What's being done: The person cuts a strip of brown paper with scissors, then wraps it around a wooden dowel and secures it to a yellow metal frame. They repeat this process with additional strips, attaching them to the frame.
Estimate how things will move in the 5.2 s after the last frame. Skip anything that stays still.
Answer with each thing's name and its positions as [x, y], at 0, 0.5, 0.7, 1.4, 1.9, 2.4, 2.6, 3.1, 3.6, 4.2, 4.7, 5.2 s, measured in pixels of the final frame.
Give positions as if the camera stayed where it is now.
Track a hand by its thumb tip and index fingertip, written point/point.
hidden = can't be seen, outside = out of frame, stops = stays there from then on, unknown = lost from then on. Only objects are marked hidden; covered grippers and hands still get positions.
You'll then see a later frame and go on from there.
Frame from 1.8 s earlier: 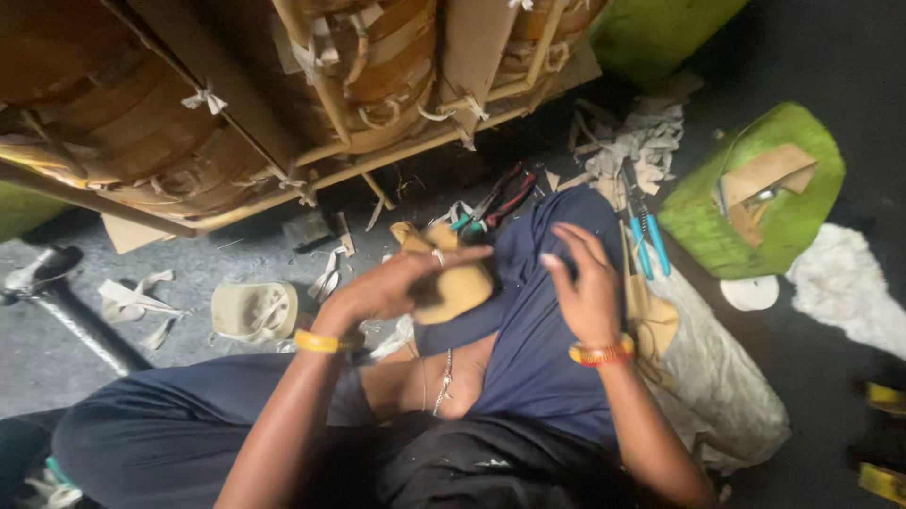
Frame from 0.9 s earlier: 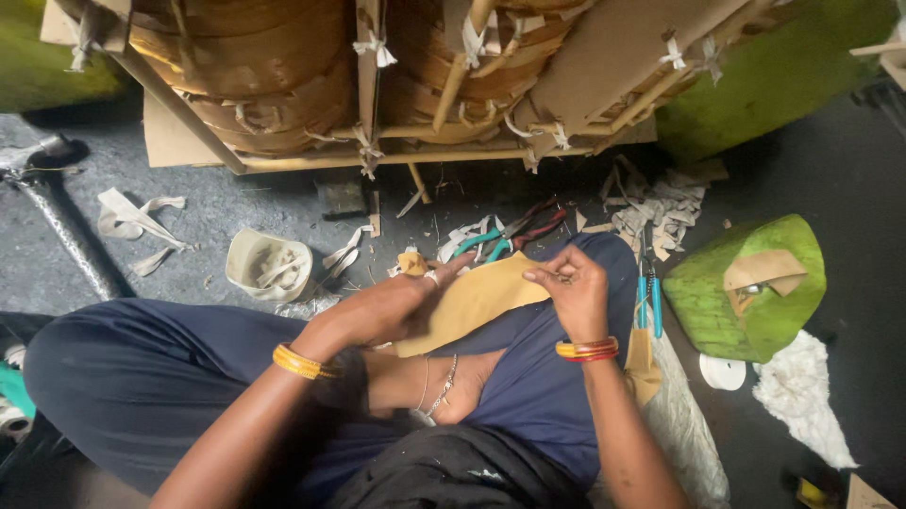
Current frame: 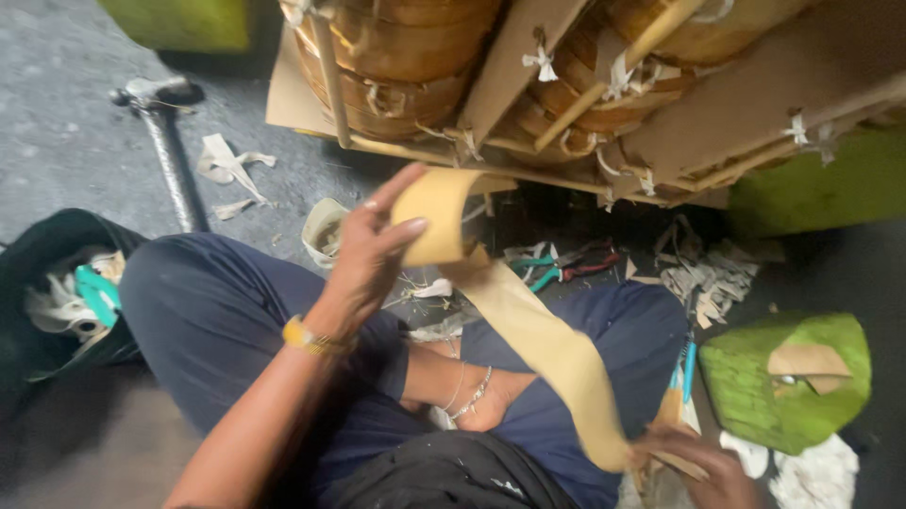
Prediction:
coiled bundle of brown paper: [439, 215] [35, 453] outside hidden hidden hidden hidden hidden hidden hidden hidden hidden
brown paper strip: [555, 353] [412, 415] [443, 420] [705, 377] [648, 338] [697, 363] [764, 381] [857, 466] [695, 364] [638, 355] [627, 363] [636, 364]
long wide brown paper strip: hidden hidden hidden hidden hidden [413, 374] [445, 406] stops
left hand: [416, 231]/[415, 179] outside outside [579, 473]/[574, 420] [535, 341]/[525, 341] [496, 292]/[492, 305] [566, 351]/[557, 293] [769, 415]/[845, 375] [607, 301]/[602, 294] [565, 280]/[570, 288] [588, 321]/[591, 316] [564, 294]/[559, 285]
right hand: [666, 459]/[639, 435] [740, 386]/[741, 381] [732, 367]/[735, 357] [803, 340]/[798, 348] [782, 339]/[772, 334] [799, 404]/[793, 395] [855, 432]/[852, 420] outside [810, 435]/[801, 421] [731, 433]/[722, 417] [679, 404]/[686, 401] [735, 439]/[731, 435]

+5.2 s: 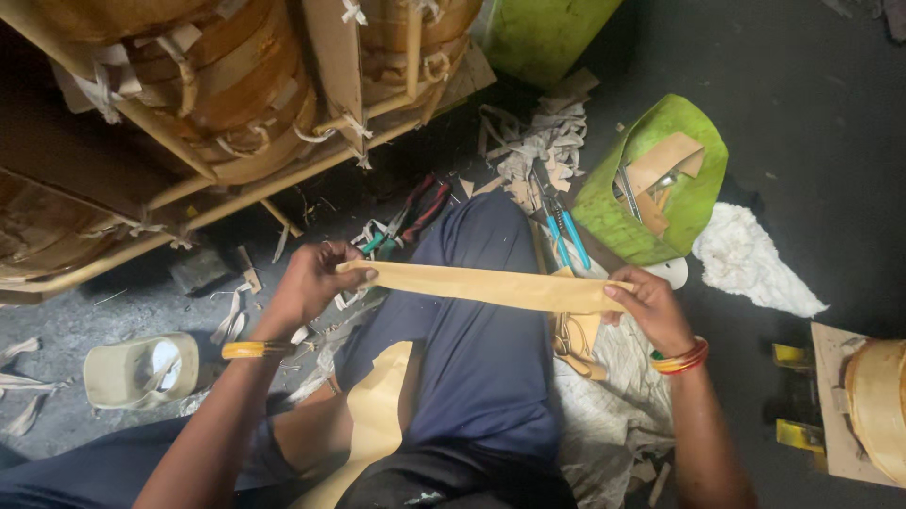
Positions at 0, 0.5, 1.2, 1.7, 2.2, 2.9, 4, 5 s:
brown paper strip: [484, 287] [482, 280] [477, 278] [454, 303] outside outside outside outside
left hand: [371, 274]/[366, 268] [362, 282]/[378, 271] [397, 283]/[402, 267] [333, 353]/[341, 346] outside outside outside outside
right hand: [609, 290]/[606, 288] [616, 290]/[608, 283] [562, 283]/[559, 277] [538, 257]/[538, 250] [214, 373]/[183, 350] [178, 397]/[126, 400] outside outside

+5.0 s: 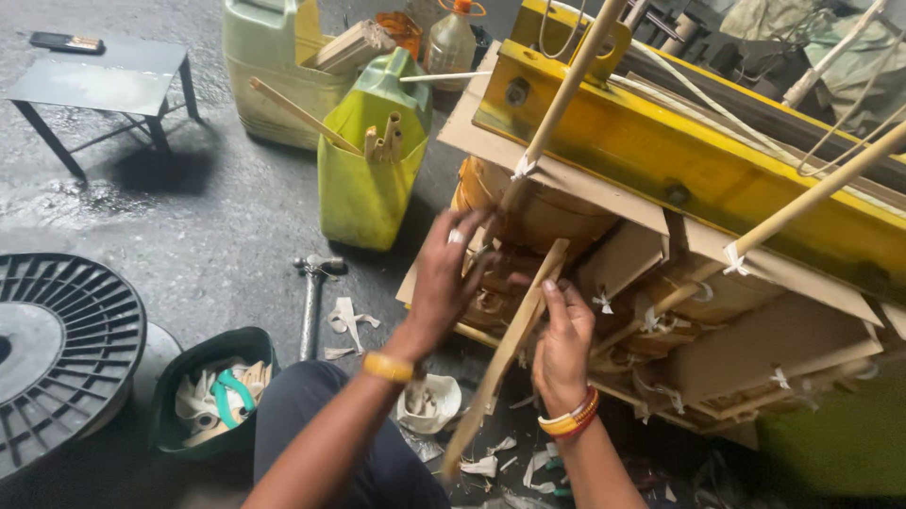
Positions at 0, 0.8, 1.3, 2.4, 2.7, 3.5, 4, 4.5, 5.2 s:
brown paper strip: [507, 353] [505, 260] [519, 245] [637, 328] [477, 255] [390, 236] [416, 185] [439, 174] [535, 262]
left hand: [495, 259]/[485, 215] [472, 208]/[477, 192] [475, 225]/[481, 213] [489, 243]/[485, 218] [489, 242]/[487, 223] [497, 231]/[498, 219] [488, 243]/[491, 215] [506, 258]/[497, 237] [495, 232]/[488, 211]
right hand: [544, 285]/[531, 282] [502, 236]/[494, 234] [500, 256]/[503, 256] [480, 248]/[496, 254] [464, 239]/[470, 252] [519, 256]/[529, 224] [509, 237]/[516, 209] [492, 226]/[508, 221] [558, 314]/[567, 280]

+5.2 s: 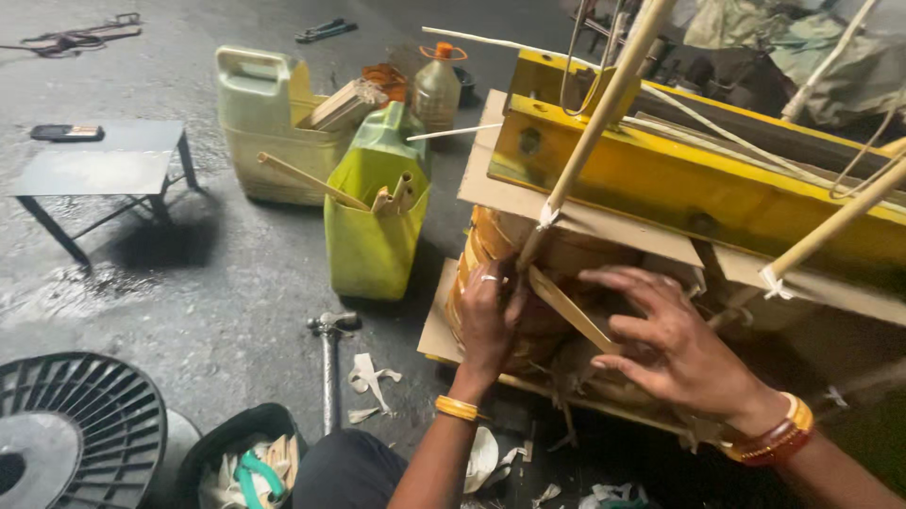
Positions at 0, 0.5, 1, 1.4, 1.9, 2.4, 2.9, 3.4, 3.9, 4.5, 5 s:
brown paper strip: [569, 311] [527, 308] [448, 331] [395, 219] [396, 204] [434, 240] [442, 181] [576, 296] [485, 344] [449, 140] [453, 147]
left hand: [522, 282]/[512, 262] [526, 284]/[516, 263] [506, 267]/[509, 263] [509, 256]/[515, 263] [505, 252]/[507, 248] [520, 284]/[514, 254] [518, 282]/[516, 254] [516, 283]/[511, 244] [510, 315]/[505, 287] [510, 252]/[507, 254] [519, 270]/[512, 247]
right hand: [604, 366]/[606, 326] [526, 344]/[535, 354] [501, 354]/[487, 345] [550, 289]/[549, 269] [529, 281]/[531, 264] [536, 284]/[544, 253] [554, 277]/[553, 262] [588, 337]/[621, 314] [466, 345]/[473, 351] [517, 256]/[544, 266] [545, 265]/[550, 252]

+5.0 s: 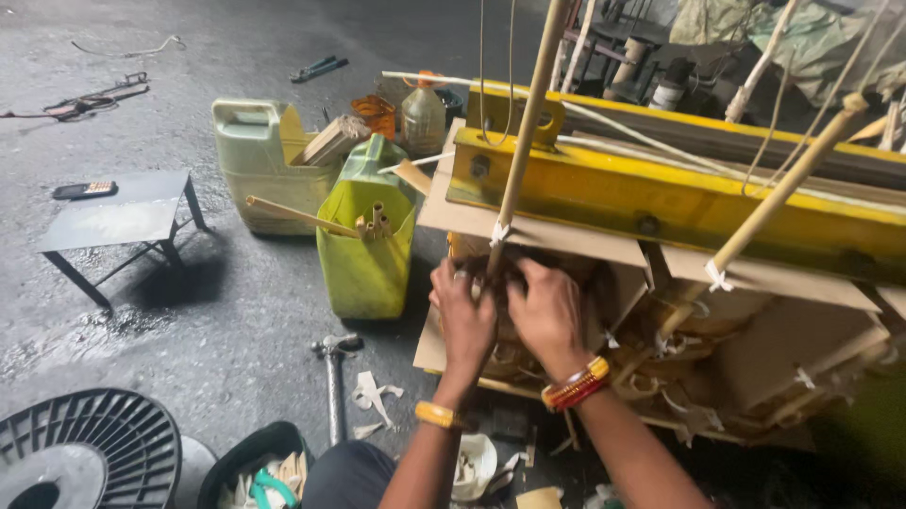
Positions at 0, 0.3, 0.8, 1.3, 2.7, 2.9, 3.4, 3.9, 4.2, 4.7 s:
brown paper strip: [415, 178] [488, 263] [494, 279] [474, 286] [429, 321] [402, 229] [419, 212] [492, 273] [498, 268] [528, 279]
left hand: [488, 285]/[479, 265] [490, 289]/[480, 267] [490, 290]/[469, 265] [482, 280]/[453, 248] [470, 288]/[477, 278] [475, 267]/[478, 265] [483, 271]/[480, 261] [487, 272]/[478, 261] [491, 271]/[486, 250] [488, 280]/[480, 257]
right hand: [511, 279]/[515, 266] [511, 286]/[516, 264] [520, 293]/[512, 271] [511, 293]/[513, 276] [420, 321]/[420, 334] [490, 294]/[502, 280] [487, 259]/[507, 267] [510, 282]/[519, 270] [504, 289]/[519, 258] [530, 298]/[554, 275]

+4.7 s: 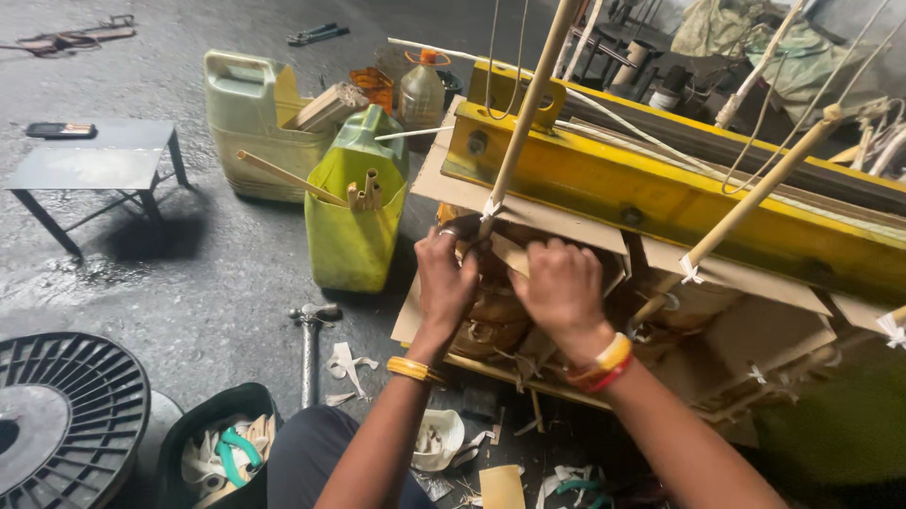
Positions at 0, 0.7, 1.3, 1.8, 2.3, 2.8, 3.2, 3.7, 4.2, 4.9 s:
brown paper strip: [510, 254] [435, 256] [462, 239] [482, 240] [496, 245] [477, 235] [478, 244] [475, 242] [469, 239] [480, 249]
left hand: [471, 253]/[465, 230] [473, 255]/[472, 251] [469, 235]/[465, 221] [476, 243]/[468, 229] [466, 250]/[463, 237] [481, 255]/[470, 244] [465, 232]/[472, 233] [465, 237]/[467, 225] [469, 243]/[459, 229] [475, 238]/[489, 237]
right hand: [510, 272]/[535, 252] [424, 231]/[430, 239] [494, 244]/[498, 234] [500, 249]/[506, 232] [496, 265]/[516, 255] [445, 241]/[458, 254] [475, 382]/[482, 371] [421, 466]/[435, 449] [435, 463]/[430, 438] [495, 279]/[473, 256]

